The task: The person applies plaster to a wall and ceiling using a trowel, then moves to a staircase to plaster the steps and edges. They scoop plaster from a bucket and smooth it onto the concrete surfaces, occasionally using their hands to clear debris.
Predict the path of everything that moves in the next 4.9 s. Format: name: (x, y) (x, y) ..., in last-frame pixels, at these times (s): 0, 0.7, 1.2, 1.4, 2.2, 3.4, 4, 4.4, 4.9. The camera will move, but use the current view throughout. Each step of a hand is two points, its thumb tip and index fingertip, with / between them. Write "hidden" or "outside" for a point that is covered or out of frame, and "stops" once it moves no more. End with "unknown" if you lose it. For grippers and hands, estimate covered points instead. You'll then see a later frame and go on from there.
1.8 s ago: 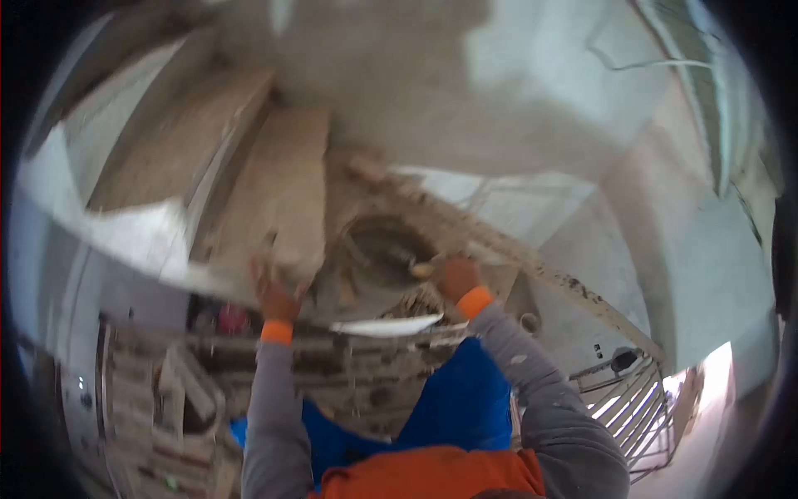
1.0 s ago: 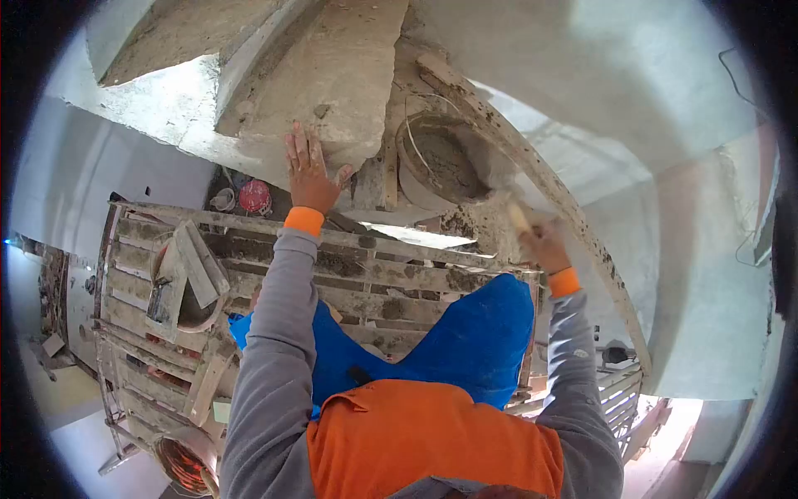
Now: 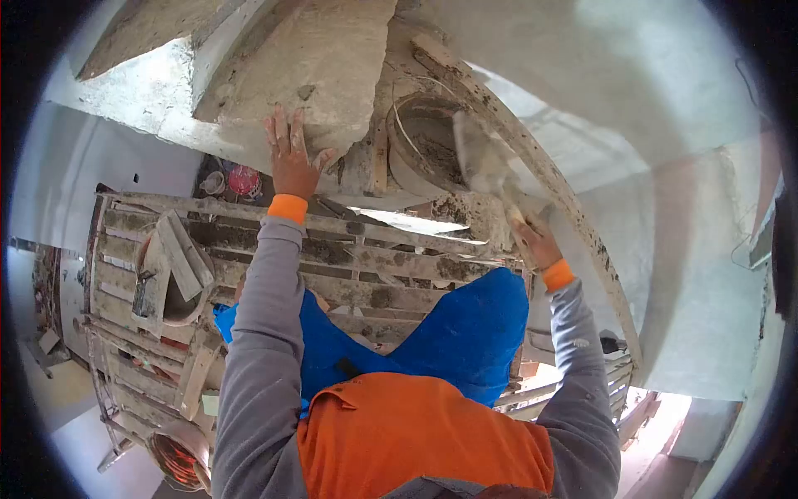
wooden-handled trowel: (486, 165) (480, 133) (447, 148) (458, 153) (501, 143) hidden hidden hidden hidden
right hand: (517, 227)/(515, 223) (531, 164)/(532, 148) (487, 163)/(491, 142) (485, 177)/(496, 162) (505, 186)/(514, 171) unknown

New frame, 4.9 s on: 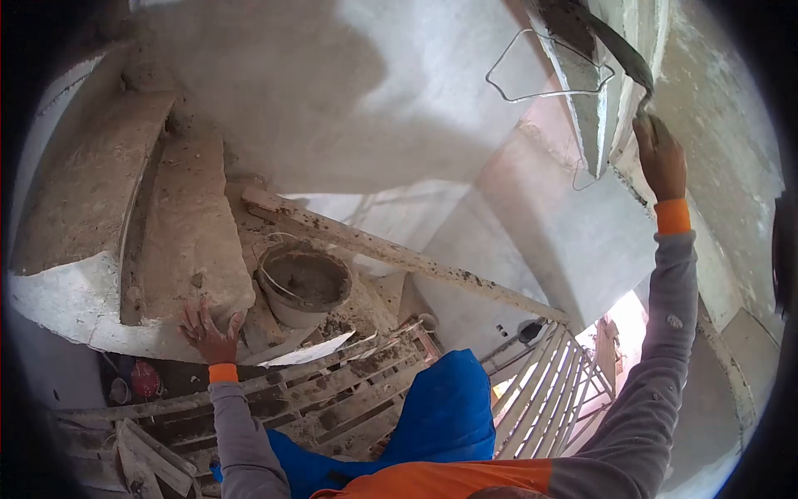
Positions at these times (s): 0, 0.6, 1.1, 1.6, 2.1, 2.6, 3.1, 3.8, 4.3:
wooden-handled trowel: (627, 57) (632, 63) (612, 51) (606, 49) (615, 66) (614, 60) (616, 79) (644, 76) (599, 132)
right hand: (637, 123)/(641, 115) (640, 129)/(646, 122) (629, 108)/(637, 108) (619, 103)/(625, 102) (628, 124)/(635, 121) (627, 113)/(633, 114) (628, 130)/(634, 126) (647, 139)/(655, 131) (587, 174)/(596, 170)

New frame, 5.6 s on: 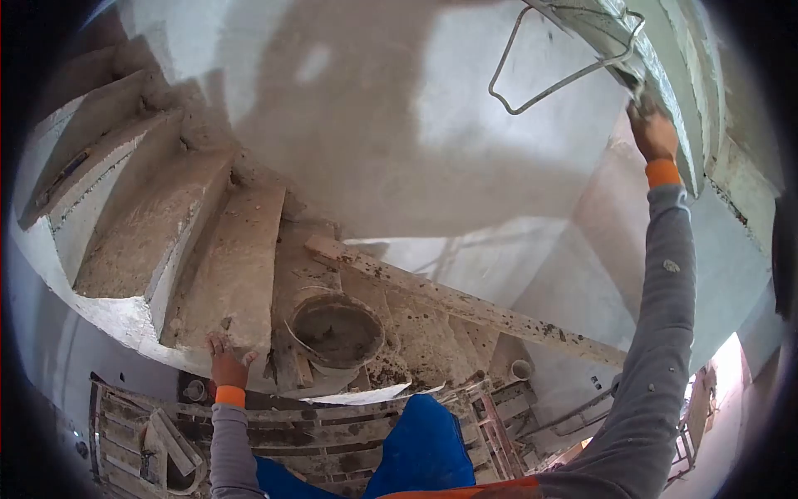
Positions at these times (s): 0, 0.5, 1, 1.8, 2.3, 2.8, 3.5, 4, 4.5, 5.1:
wooden-handled trowel: (630, 72) (547, 245) (375, 331) (337, 334) (368, 323) (386, 276) outside (597, 24) outside outside
left hand: (253, 356)/(221, 334) (250, 355)/(224, 327) (229, 306)/(210, 310) (230, 304)/(211, 310) (230, 303)/(213, 309) (231, 310)/(215, 311) stops
right hand: (631, 105)/(642, 99) (552, 287)/(562, 276) (413, 349)/(417, 328) (368, 343)/(367, 330) (388, 347)/(389, 334) (416, 322)/(425, 298) (594, 26)/(605, 31) (622, 120)/(637, 125) (633, 38)/(650, 44) (606, 53)/(622, 56)

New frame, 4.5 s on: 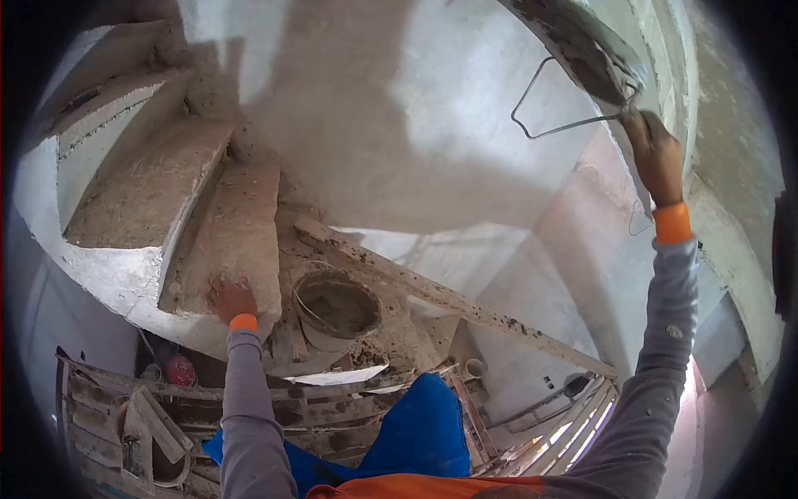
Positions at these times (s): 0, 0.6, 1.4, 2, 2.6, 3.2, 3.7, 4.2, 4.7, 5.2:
wooden-handled trowel: (611, 69) (593, 71) (498, 168) (360, 297) (353, 309) (362, 313) (363, 314) (363, 313) (356, 318) (350, 321)
wooden plastering float: (162, 424) (162, 424) (162, 424) (162, 424) (162, 424) (147, 418) (206, 449) (212, 475) outside outside
left hand: (241, 277)/(221, 276) (240, 277)/(221, 278) (241, 278)/(220, 279) (241, 277)/(219, 276) (145, 429)/(132, 427) (165, 428)/(150, 422) (215, 470)/(205, 460) (239, 483)/(231, 477) (106, 423)/(103, 429) (121, 405)/(110, 412)
right hand: (629, 118)/(637, 119) (607, 114)/(615, 115) (514, 237)/(522, 222) (386, 299)/(384, 294) (379, 305)/(378, 297) (377, 308)/(372, 299) (370, 307)/(368, 298) (369, 310)/(367, 301) (358, 310)/(361, 298) (351, 314)/(358, 302)

